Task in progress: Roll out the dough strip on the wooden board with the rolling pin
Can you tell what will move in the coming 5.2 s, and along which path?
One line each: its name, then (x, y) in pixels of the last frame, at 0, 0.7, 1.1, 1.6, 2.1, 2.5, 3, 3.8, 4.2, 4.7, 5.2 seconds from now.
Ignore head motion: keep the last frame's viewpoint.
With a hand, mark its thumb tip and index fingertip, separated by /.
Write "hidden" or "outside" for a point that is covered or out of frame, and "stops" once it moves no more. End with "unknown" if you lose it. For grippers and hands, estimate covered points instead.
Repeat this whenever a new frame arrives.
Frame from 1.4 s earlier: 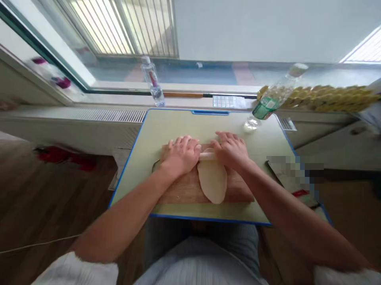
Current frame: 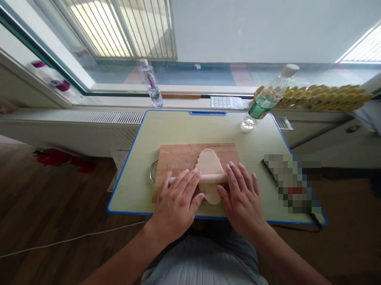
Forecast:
wooden rolling pin: (206, 179) (210, 180) (210, 168) (209, 178) (210, 168) (208, 169) (209, 171) (208, 167) (209, 171) (209, 168) (208, 163)
left hand: (201, 193)/(202, 173) (205, 183)/(202, 168) (202, 158)/(200, 149) (205, 180)/(200, 160) (204, 161)/(200, 148) (193, 149)/(191, 143) (199, 157)/(193, 146) (197, 146)/(195, 142) (198, 156)/(195, 146) (199, 148)/(196, 143) (198, 141)/(194, 143)
right hand: (222, 186)/(225, 165) (231, 170)/(229, 160) (226, 154)/(226, 143) (229, 171)/(229, 156) (223, 150)/(226, 139) (227, 147)/(228, 139) (226, 154)/(228, 141) (225, 144)/(230, 136) (229, 152)/(232, 141) (226, 147)/(231, 137) (227, 138)/(232, 131)

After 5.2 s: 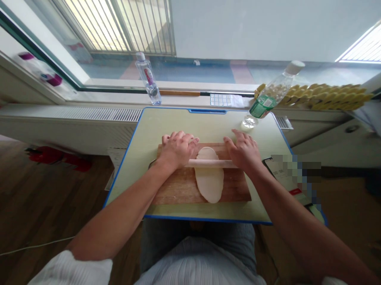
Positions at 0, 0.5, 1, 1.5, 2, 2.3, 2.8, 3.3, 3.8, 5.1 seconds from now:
left hand: (197, 140)/(193, 142) (198, 146)/(196, 142) (199, 154)/(196, 144) (198, 146)/(195, 142) (195, 136)/(191, 138) (195, 135)/(190, 138) (197, 148)/(193, 146) (198, 148)/(194, 141) (194, 140)/(191, 139) (195, 139)/(192, 139)
right hand: (227, 138)/(232, 130) (228, 145)/(231, 136) (228, 150)/(232, 140) (225, 143)/(230, 135) (224, 130)/(231, 124) (223, 130)/(230, 123) (228, 145)/(229, 135) (223, 143)/(226, 133) (218, 135)/(223, 127) (217, 140)/(217, 134)

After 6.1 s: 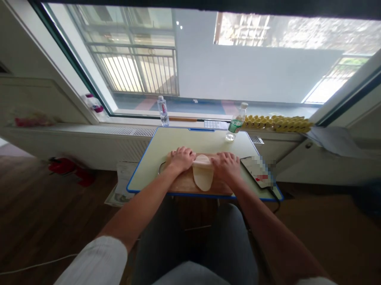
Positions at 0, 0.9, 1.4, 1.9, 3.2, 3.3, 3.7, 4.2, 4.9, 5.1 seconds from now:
wooden rolling pin: (202, 162) (203, 161) (202, 157) (202, 159) (203, 175) stops
left hand: (194, 154)/(192, 155) (195, 147)/(192, 153) (195, 143)/(192, 148) (195, 147)/(193, 147) (195, 163)/(195, 157) (196, 160)/(196, 155) (200, 155)/(196, 149) (198, 163)/(196, 155) (201, 157)/(198, 147) (201, 163)/(198, 151)
right hand: (213, 159)/(217, 156) (209, 148)/(214, 155) (207, 144)/(214, 150) unknown

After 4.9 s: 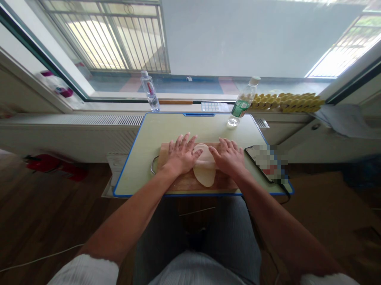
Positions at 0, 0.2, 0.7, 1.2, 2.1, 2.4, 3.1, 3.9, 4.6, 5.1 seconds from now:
wooden rolling pin: (204, 164) (204, 167) (205, 172) (204, 167) (203, 158) (203, 160) (204, 166) (203, 157) (204, 163) (204, 171)
left hand: (201, 149)/(195, 136) (201, 157)/(196, 142) (201, 167)/(196, 150) (201, 157)/(195, 143) (200, 140)/(194, 133) (200, 144)/(195, 137) (199, 158)/(194, 147) (200, 137)/(195, 134) (201, 148)/(196, 141) (201, 163)/(196, 150)
right hand: (212, 147)/(221, 139) (213, 153)/(221, 142) (215, 163)/(222, 150) (213, 154)/(221, 143) (213, 140)/(219, 134) (209, 144)/(219, 137) (212, 156)/(219, 146) (209, 139)/(218, 132) (212, 149)/(218, 139) (213, 161)/(217, 150)

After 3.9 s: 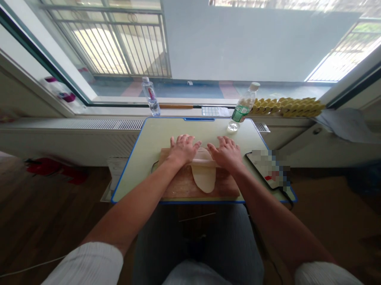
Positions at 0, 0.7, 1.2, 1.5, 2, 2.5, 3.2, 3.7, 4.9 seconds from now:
wooden rolling pin: (203, 162) (204, 169) (204, 177) (204, 171) (203, 162) (203, 158) (203, 160) (203, 161) (204, 171)
left hand: (200, 142)/(195, 139) (201, 154)/(196, 146) (201, 169)/(196, 156) (200, 161)/(195, 151) (201, 147)/(197, 141) (198, 137)/(194, 133) (200, 141)/(195, 136) (200, 144)/(196, 140) (200, 163)/(197, 152)
right hand: (209, 144)/(218, 137) (213, 154)/(218, 145) (213, 167)/(217, 155) (211, 160)/(216, 149) (210, 147)/(215, 140) (211, 139)/(215, 134) (212, 142)/(216, 136) (211, 144)/(217, 138) (211, 161)/(216, 150)

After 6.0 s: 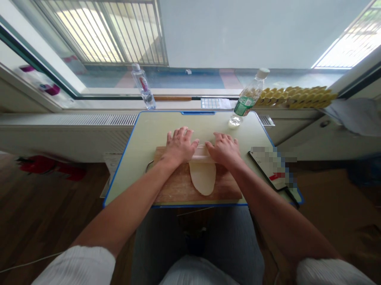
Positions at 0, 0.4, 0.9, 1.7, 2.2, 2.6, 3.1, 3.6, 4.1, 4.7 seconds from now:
wooden rolling pin: (201, 158) (203, 170) (203, 188) (201, 159) (198, 148) (201, 160) (201, 177) (203, 186) (204, 171) (229, 161)
left hand: (197, 140)/(193, 132) (198, 161)/(195, 148) (196, 193)/(193, 172) (198, 150)/(192, 140) (193, 129)/(188, 125) (197, 150)/(192, 140) (195, 174)/(192, 158) (197, 190)/(193, 169) (198, 166)/(197, 152) (198, 152)/(196, 143)
right hand: (208, 142)/(215, 134) (211, 162)/(217, 149) (215, 194)/(221, 175) (207, 148)/(213, 139) (203, 128)/(211, 125) (207, 149)/(214, 143) (211, 175)/(217, 159) (212, 192)/(219, 171) (207, 176)/(213, 161) (232, 175)/(234, 173)

